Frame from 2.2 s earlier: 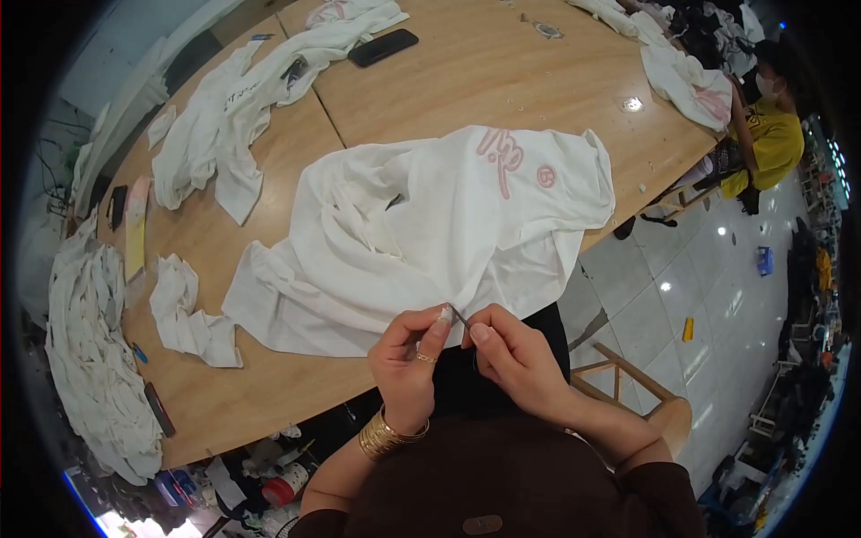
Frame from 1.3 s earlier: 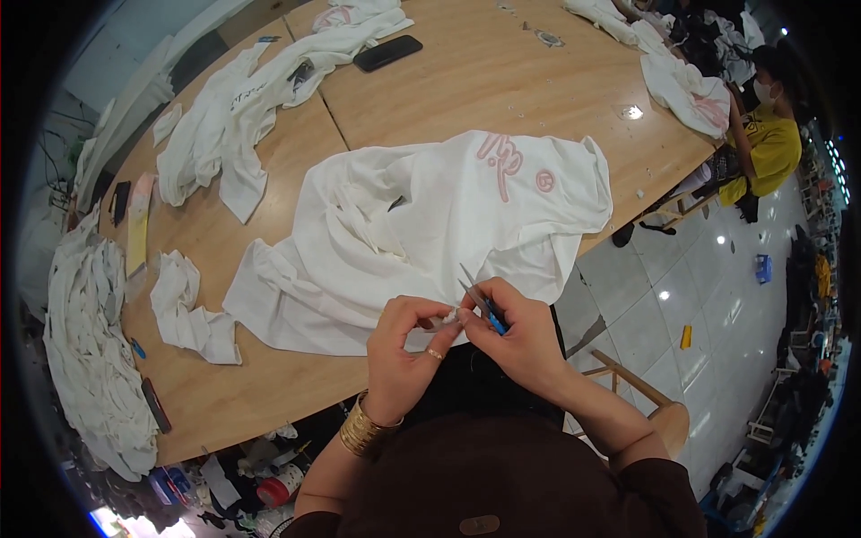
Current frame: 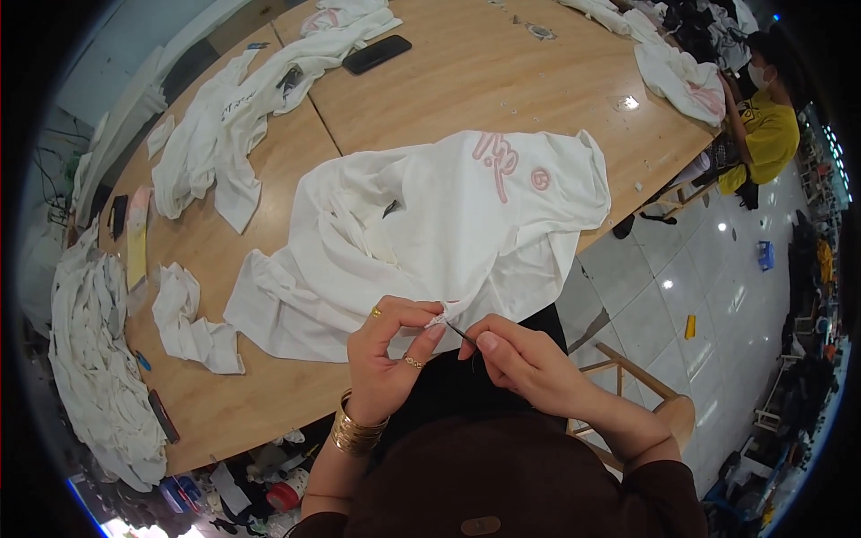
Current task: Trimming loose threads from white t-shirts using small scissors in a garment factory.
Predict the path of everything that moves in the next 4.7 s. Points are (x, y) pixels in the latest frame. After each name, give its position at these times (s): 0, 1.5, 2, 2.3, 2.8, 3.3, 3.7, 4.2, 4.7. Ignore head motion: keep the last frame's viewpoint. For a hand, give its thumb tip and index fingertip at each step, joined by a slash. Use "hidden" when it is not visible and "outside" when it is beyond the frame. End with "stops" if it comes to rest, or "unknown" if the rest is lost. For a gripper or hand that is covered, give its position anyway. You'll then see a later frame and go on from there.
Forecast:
small blue-handled thread snips: (464, 336) (464, 333) (463, 334) (465, 331) (467, 334) (467, 334) (464, 328) (489, 302) (471, 336)
right hand: (486, 332)/(468, 353) (476, 336)/(480, 354) (483, 330)/(477, 355) (480, 334)/(484, 349) (485, 329)/(481, 355) (479, 337)/(485, 350) (475, 335)/(484, 338) (461, 317)/(474, 296) (478, 350)/(474, 340)

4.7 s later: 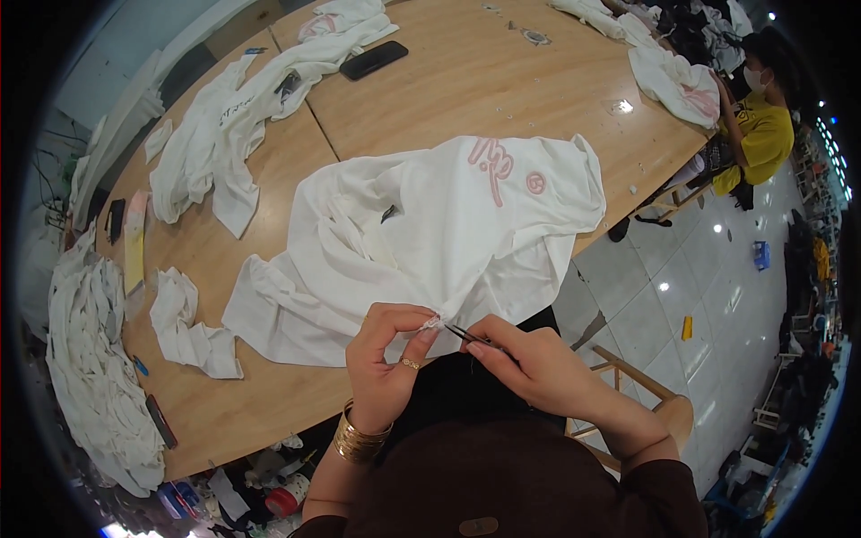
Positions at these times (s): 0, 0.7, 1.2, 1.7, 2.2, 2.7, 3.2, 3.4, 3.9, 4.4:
small blue-handled thread snips: (470, 338) (460, 331) (463, 336) (463, 335) (460, 325) (495, 300) (488, 287) (490, 288) (466, 329) (463, 330)
right hand: (477, 351)/(472, 342) (468, 335)/(490, 361) (472, 336)/(493, 361) (470, 345)/(496, 348) (464, 333)/(480, 336) (469, 320)/(478, 293) (464, 308)/(471, 294) (464, 308)/(469, 300) (485, 328)/(470, 349) (478, 326)/(469, 353)

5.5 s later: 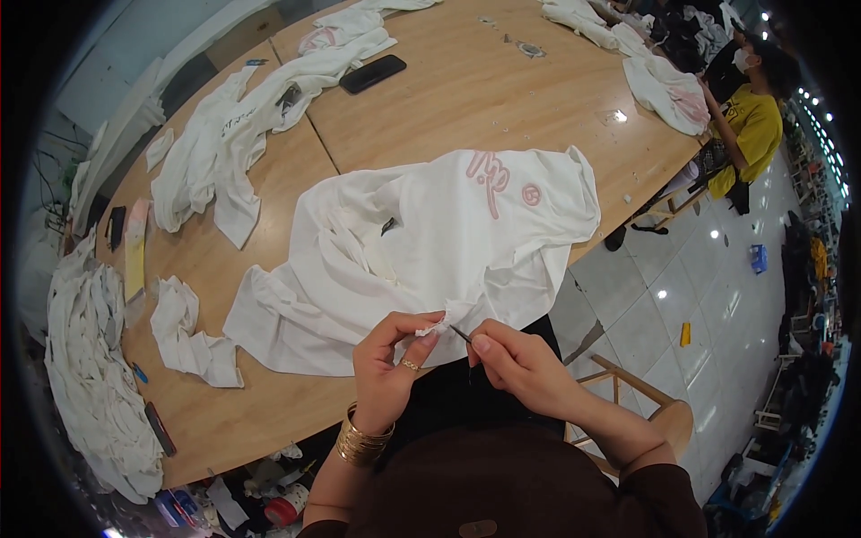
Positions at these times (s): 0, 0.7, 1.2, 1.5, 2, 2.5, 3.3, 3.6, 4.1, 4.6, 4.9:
white t-shirt with pink lettering: (418, 262) (420, 263) (406, 257) (404, 257) (437, 252) (443, 244) (434, 248) (399, 258) (346, 293) (335, 299) (328, 303)
small blue-handled thread snips: (463, 336) (498, 320) (489, 305) (480, 318) (443, 310) (454, 304) (434, 315) (439, 326) (459, 299) (438, 294) (442, 292)
left hand: (431, 336)/(433, 328) (434, 336)/(434, 327) (429, 333)/(426, 325) (435, 331)/(429, 324) (411, 324)/(408, 312) (423, 328)/(423, 320) (403, 323)/(406, 319) (424, 332)/(420, 323) (440, 329)/(434, 320) (427, 327)/(419, 314) (432, 321)/(424, 310)
right hand: (479, 335)/(476, 361) (484, 326)/(484, 329) (460, 315)/(455, 299) (455, 324)/(456, 302) (441, 330)/(437, 299) (459, 322)/(455, 299) (426, 326)/(419, 303) (427, 335)/(422, 308) (433, 312)/(430, 303) (416, 309)/(413, 301) (421, 311)/(417, 300)

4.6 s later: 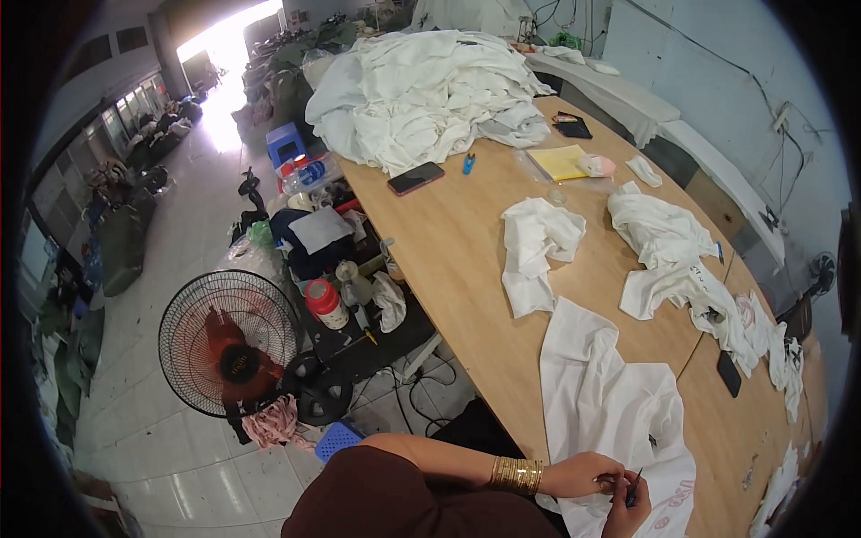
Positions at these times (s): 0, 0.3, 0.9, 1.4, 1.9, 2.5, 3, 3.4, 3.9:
white t-shirt with pink lettering: (622, 418) (617, 412) (612, 410) (610, 412) (607, 414) (649, 465) (645, 456) (609, 406) (618, 415)
small blue-handled thread snips: (634, 490) (637, 493) (650, 493) (648, 498) (645, 504) (608, 500) (604, 504) (645, 483) (655, 500)
left hand: (610, 489)/(616, 481) (612, 490)/(617, 483) (620, 491)/(616, 484) (613, 495)/(613, 488) (615, 497)/(614, 490) (596, 481)/(600, 477) (590, 485)/(598, 480) (618, 483)/(617, 476) (621, 486)/(618, 482)
right hand: (623, 479)/(622, 474) (624, 483)/(625, 477) (632, 487)/(634, 490) (629, 492)/(631, 497) (628, 497)/(631, 501) (603, 497)/(613, 488) (601, 500)/(610, 495) (627, 478)/(631, 479) (637, 492)/(645, 493)

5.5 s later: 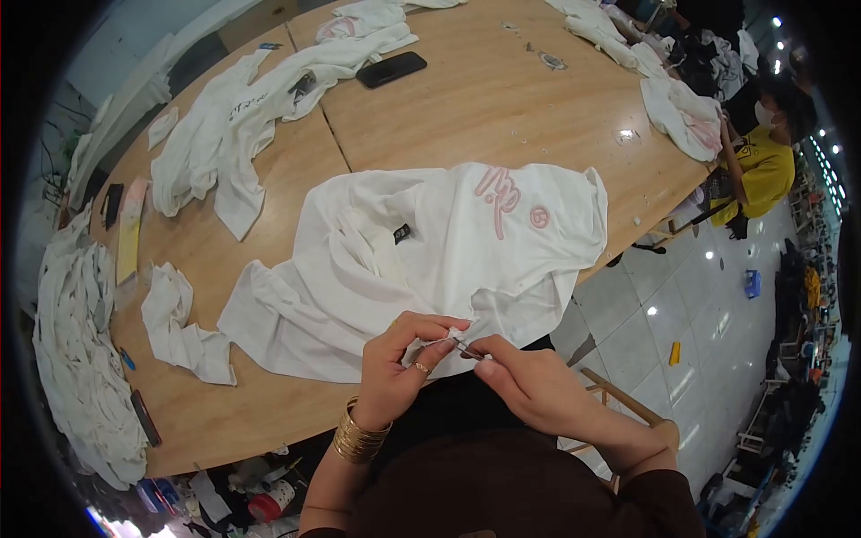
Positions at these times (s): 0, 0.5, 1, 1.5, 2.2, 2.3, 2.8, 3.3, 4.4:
white t-shirt with pink lettering: (424, 269) (431, 263) (451, 261) (456, 257) (442, 269) (439, 267) (422, 273) stops
small blue-handled thread snips: (471, 351) (446, 356) (424, 361) (451, 317) (489, 315) (517, 319) (469, 354) stops
left hand: (447, 342)/(447, 340) (430, 331)/(432, 322) (410, 341)/(412, 327) (425, 342)/(422, 335) (428, 340)/(420, 335) (434, 337)/(429, 333) (439, 349)/(438, 341) stops
right hand: (482, 363)/(482, 358) (470, 354)/(462, 360) (418, 371)/(418, 342) (443, 336)/(450, 317) (476, 319)/(481, 299) (491, 321)/(496, 305) (477, 376)/(479, 365) (481, 377)/(483, 364) (484, 352)/(480, 385)

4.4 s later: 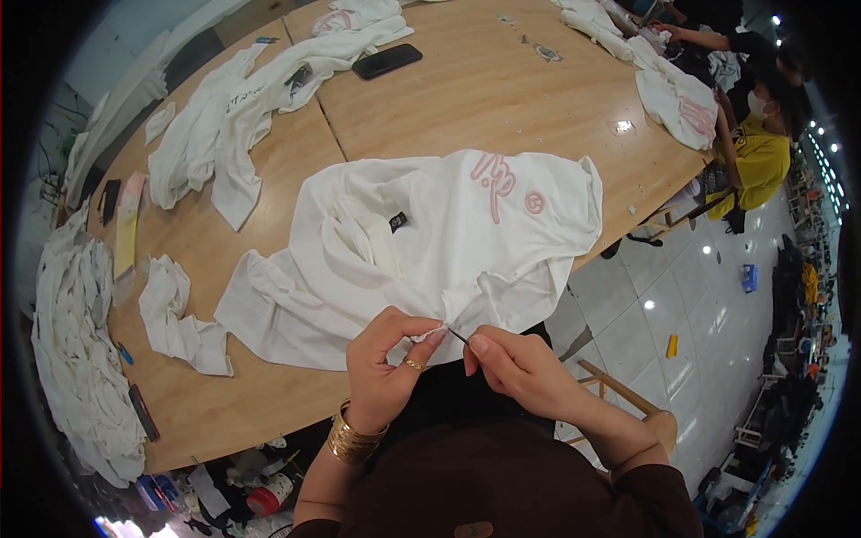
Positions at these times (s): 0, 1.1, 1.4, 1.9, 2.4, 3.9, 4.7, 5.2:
white t-shirt with pink lettering: (417, 258) (437, 250) (452, 247) (448, 246) (450, 254) (416, 260) stops
small blue-handled thread snips: (460, 338) (475, 316) (462, 300) (440, 321) (463, 307) (464, 338) stops
left hand: (436, 335)/(435, 324) (417, 338)/(413, 333) (411, 331)/(405, 327) (412, 325)/(404, 319) (410, 333)/(404, 327) (435, 336)/(432, 329) stops
right hand: (479, 336)/(475, 370) (444, 334)/(456, 290) (448, 309)/(459, 295) (432, 335)/(442, 309) (445, 317)/(459, 298) (464, 354)/(479, 346) (477, 331)/(474, 358) (473, 341)/(483, 362)

